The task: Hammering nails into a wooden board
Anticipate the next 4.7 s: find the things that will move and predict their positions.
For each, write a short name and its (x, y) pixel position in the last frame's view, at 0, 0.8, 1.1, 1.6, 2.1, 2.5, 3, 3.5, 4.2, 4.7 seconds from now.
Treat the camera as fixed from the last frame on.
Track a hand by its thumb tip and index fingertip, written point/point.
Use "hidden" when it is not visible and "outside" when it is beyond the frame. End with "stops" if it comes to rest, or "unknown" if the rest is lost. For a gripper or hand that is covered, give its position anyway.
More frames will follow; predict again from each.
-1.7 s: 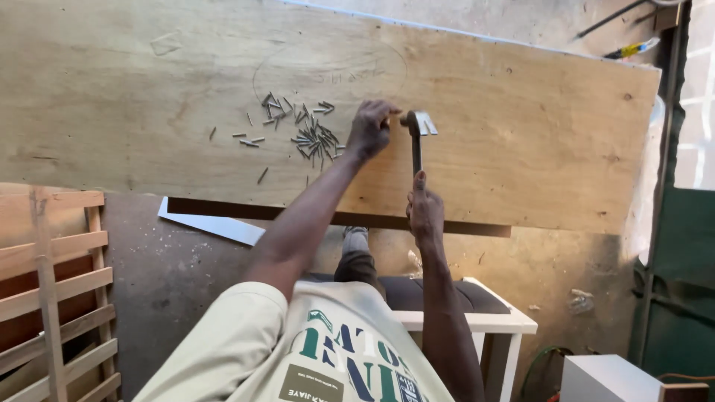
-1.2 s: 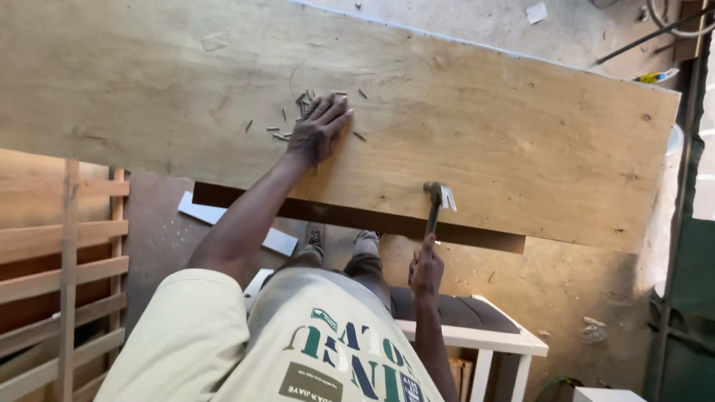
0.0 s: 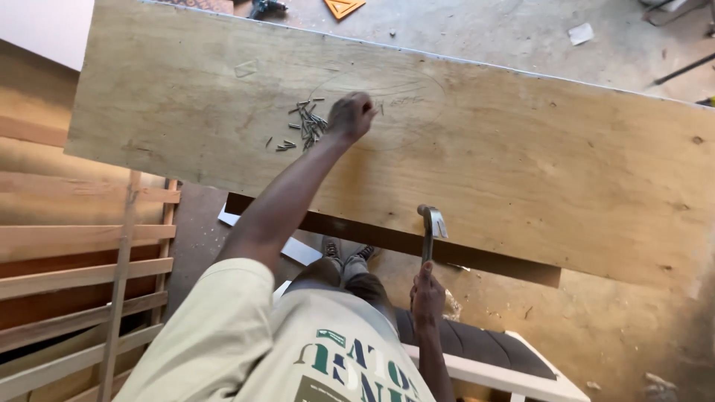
steel claw hammer with black handle: (429, 238) (437, 246) (401, 257) (373, 155) (369, 149) (373, 140) (366, 146) (367, 151) (368, 148) (375, 150)
small steel nail: hidden (377, 117) (375, 133) (358, 129) (366, 127) hidden hidden hidden hidden hidden
left hand: (376, 109)/(369, 110) (381, 122)/(382, 108) (377, 137)/(378, 133) (358, 127)/(358, 127) (365, 125)/(365, 124) (360, 134)/(364, 132) (363, 133)/(364, 133) (363, 137)/(365, 135) (361, 134)/(363, 132) (358, 133)/(360, 130)
right hand: (429, 262)/(417, 291) (430, 271)/(409, 293) (391, 283)/(365, 300) (372, 183)/(361, 206) (370, 174)/(361, 203) (374, 168)/(363, 196) (369, 172)/(360, 203) (369, 177)/(361, 208) (368, 175)/(360, 208) (375, 176)/(365, 207)

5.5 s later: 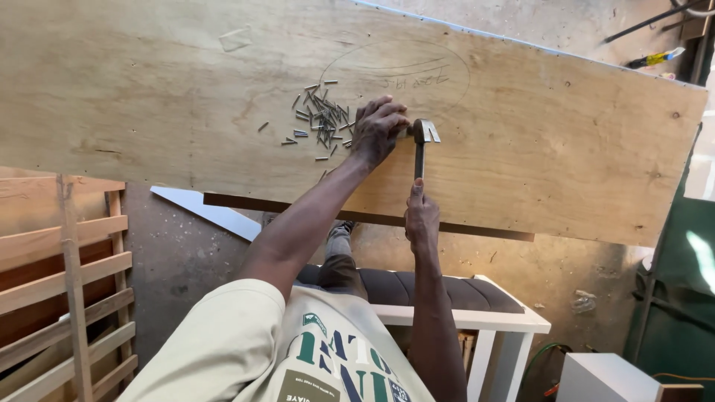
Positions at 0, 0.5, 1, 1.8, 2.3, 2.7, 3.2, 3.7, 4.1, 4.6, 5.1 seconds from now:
steel claw hammer with black handle: (420, 152) (421, 152) (423, 145) (419, 146) (428, 152) (423, 210) (431, 240) (445, 238) (449, 243) (430, 248) (434, 163)
left hand: (405, 125)/(406, 123) (406, 123)/(406, 124) (404, 124)/(405, 126) (395, 125)/(405, 117) (390, 125)/(404, 117) (377, 97)/(388, 93) (343, 100)/(348, 87) (402, 249)/(402, 241) (405, 233)/(404, 229) (398, 123)/(395, 124) (398, 124)/(396, 125)
right hand: (420, 182)/(409, 212) (420, 181)/(410, 208) (425, 176)/(411, 206) (421, 173)/(411, 209) (425, 180)/(405, 197) (422, 236)/(404, 264) (423, 269)/(401, 287) (407, 254)/(399, 264) (410, 255)/(400, 262) (398, 267)/(390, 278) (429, 196)/(405, 213)

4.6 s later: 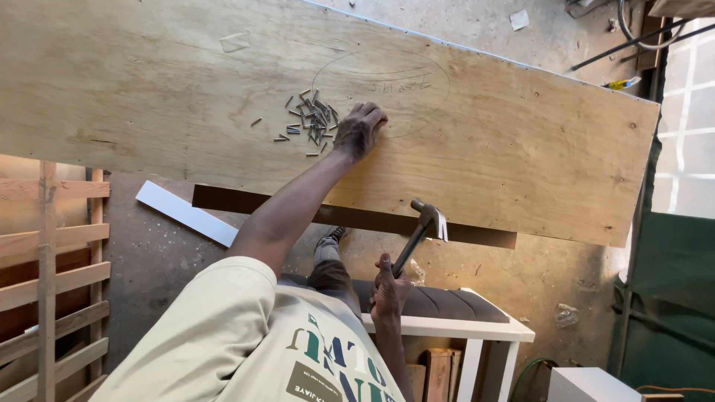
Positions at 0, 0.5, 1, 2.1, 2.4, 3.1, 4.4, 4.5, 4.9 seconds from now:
steel claw hammer with black handle: (417, 237) (419, 153) (414, 139) (404, 179) (397, 186) (388, 187) (171, 125) (168, 123) (164, 132)
left hand: (386, 120)/(384, 121) (386, 121)/(384, 122) (384, 121)/(384, 121) (335, 172)/(342, 152) (176, 161)/(171, 160) (264, 217)/(259, 219) (172, 155)/(181, 128) (170, 152)/(181, 129) (186, 147)/(193, 134)
right hand: (386, 255)/(379, 267) (415, 182)/(393, 201) (413, 167)/(397, 196) (405, 200)/(397, 230) (397, 207)/(382, 230) (387, 207)/(371, 227) (166, 153)/(193, 191) (166, 151)/(187, 191) (155, 161)/(180, 200)

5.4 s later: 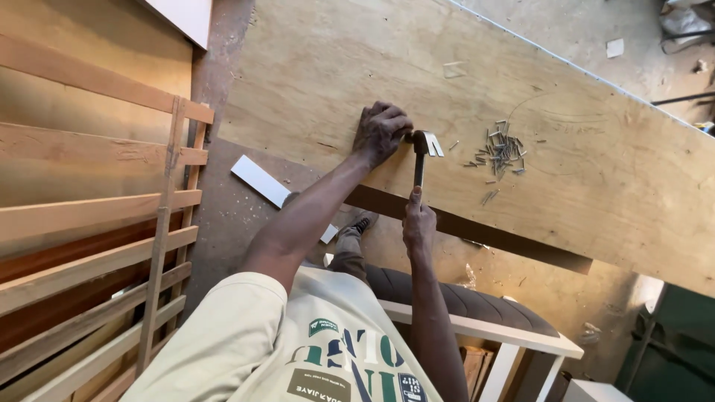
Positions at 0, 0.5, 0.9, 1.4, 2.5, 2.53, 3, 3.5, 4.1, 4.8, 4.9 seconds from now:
steel claw hammer with black handle: (420, 163) (442, 161) (443, 160) (443, 162) (430, 232) (432, 235) (443, 246) (416, 222) (414, 218) (423, 150) (427, 151)
left hand: (411, 130)/(411, 129) (411, 129)/(407, 131) (410, 128)/(409, 128) (400, 127)/(406, 125) (448, 143)/(454, 145) (450, 142)/(452, 145) (431, 103)/(444, 104) (417, 121)/(417, 117) (414, 126)/(412, 125) stops
right hand: (415, 188)/(406, 219) (439, 187)/(415, 210) (436, 185)/(415, 213) (436, 185)/(413, 211) (426, 254)/(403, 278) (428, 257)/(405, 280) (436, 271)/(415, 290) (413, 244)/(394, 267) (412, 241)/(393, 267) (423, 178)/(409, 213) (427, 182)/(410, 213)

